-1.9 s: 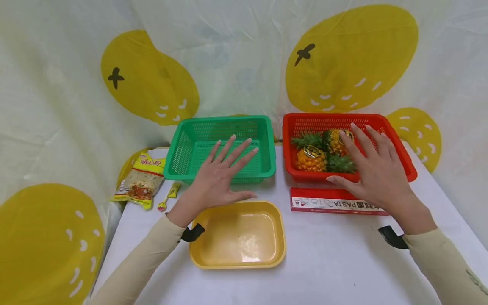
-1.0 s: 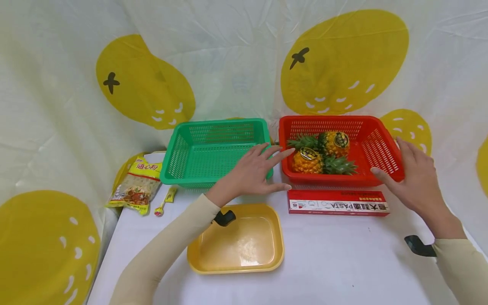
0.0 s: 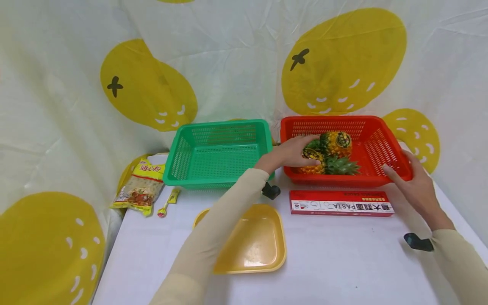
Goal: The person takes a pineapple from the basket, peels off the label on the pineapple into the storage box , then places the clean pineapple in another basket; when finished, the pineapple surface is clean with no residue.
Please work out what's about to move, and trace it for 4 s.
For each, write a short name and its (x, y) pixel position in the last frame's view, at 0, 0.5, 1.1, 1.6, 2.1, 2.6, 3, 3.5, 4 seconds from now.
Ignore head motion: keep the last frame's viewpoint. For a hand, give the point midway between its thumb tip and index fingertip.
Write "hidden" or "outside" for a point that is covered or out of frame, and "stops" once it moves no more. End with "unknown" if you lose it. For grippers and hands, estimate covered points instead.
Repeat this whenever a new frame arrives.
small pineapple: (319, 164) (320, 163) (320, 164) (320, 163) (321, 160) (323, 157) (323, 159) (329, 179) (337, 217)
round black and gold label: (313, 154) hidden hidden hidden (313, 152) (311, 147) (311, 149) (314, 167) (322, 203)
left hand: (326, 150) (327, 156) (324, 161) (322, 162) (323, 160) (324, 156) (324, 159) (329, 178) (333, 216)

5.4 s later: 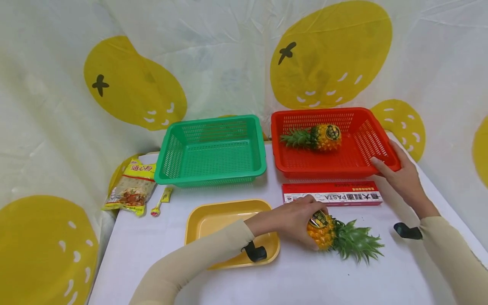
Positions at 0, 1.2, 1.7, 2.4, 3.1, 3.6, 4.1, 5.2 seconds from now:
small pineapple: (329, 233) (325, 232) (323, 231) (324, 232) (320, 232) stops
round black and gold label: (319, 220) (316, 219) (315, 219) (316, 218) (314, 215) (314, 218) (312, 213) (265, 218)
left hand: (329, 233) (326, 232) (325, 232) (326, 230) (324, 215) (318, 218) (311, 209) (264, 213)
right hand: (388, 152) (341, 204) (337, 217) (338, 229) stops

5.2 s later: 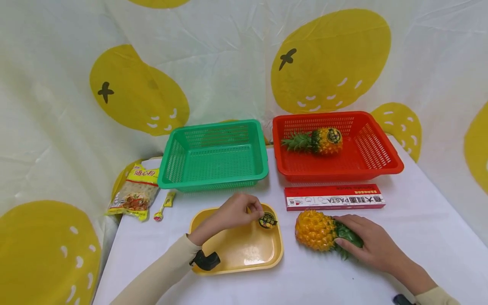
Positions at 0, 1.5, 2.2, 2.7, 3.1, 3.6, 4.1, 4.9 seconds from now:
round black and gold label: (268, 220) (261, 230) stops
left hand: (267, 216) (263, 226) (286, 217) (317, 215) (332, 220) (337, 228) (334, 232) (331, 231)

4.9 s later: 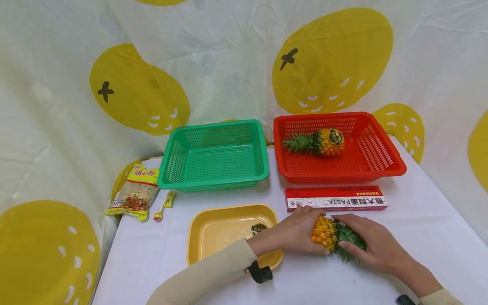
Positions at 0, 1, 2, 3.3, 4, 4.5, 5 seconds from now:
small pineapple: (327, 234) (328, 235) (328, 235) (328, 234) (305, 203) (286, 186) (255, 163)
left hand: (332, 233) (334, 235) (334, 237) (334, 235) (312, 207) (292, 188) (259, 162)
right hand: (342, 232) (381, 174) (391, 159) stops

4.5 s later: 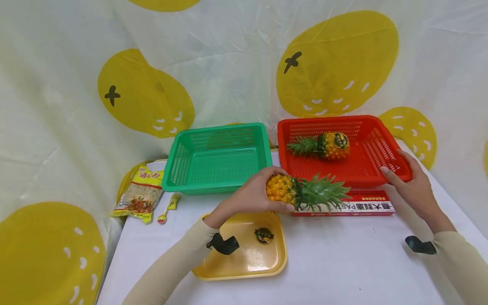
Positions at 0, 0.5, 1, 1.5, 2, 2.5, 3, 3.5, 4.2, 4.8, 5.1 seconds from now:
small pineapple: (289, 191) (256, 168) (234, 150) (222, 145) (220, 146) (225, 147) (223, 151) stops
left hand: (295, 192) (262, 166) (238, 146) (226, 141) (225, 143) (228, 145) (228, 144) (229, 145) (257, 140) (295, 135) (311, 136)

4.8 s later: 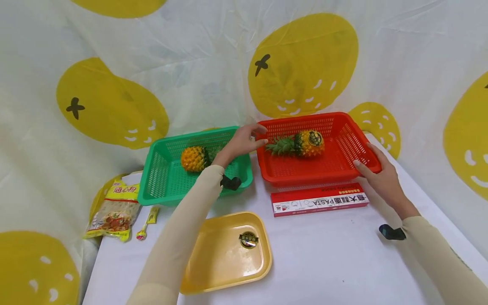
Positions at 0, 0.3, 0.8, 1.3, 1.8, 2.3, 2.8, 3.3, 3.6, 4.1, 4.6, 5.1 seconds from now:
left hand: (272, 136) (287, 136) (296, 134) (298, 139) (298, 143) (295, 144) (295, 144) (298, 144) (298, 145) (297, 145) (298, 144) (298, 140)

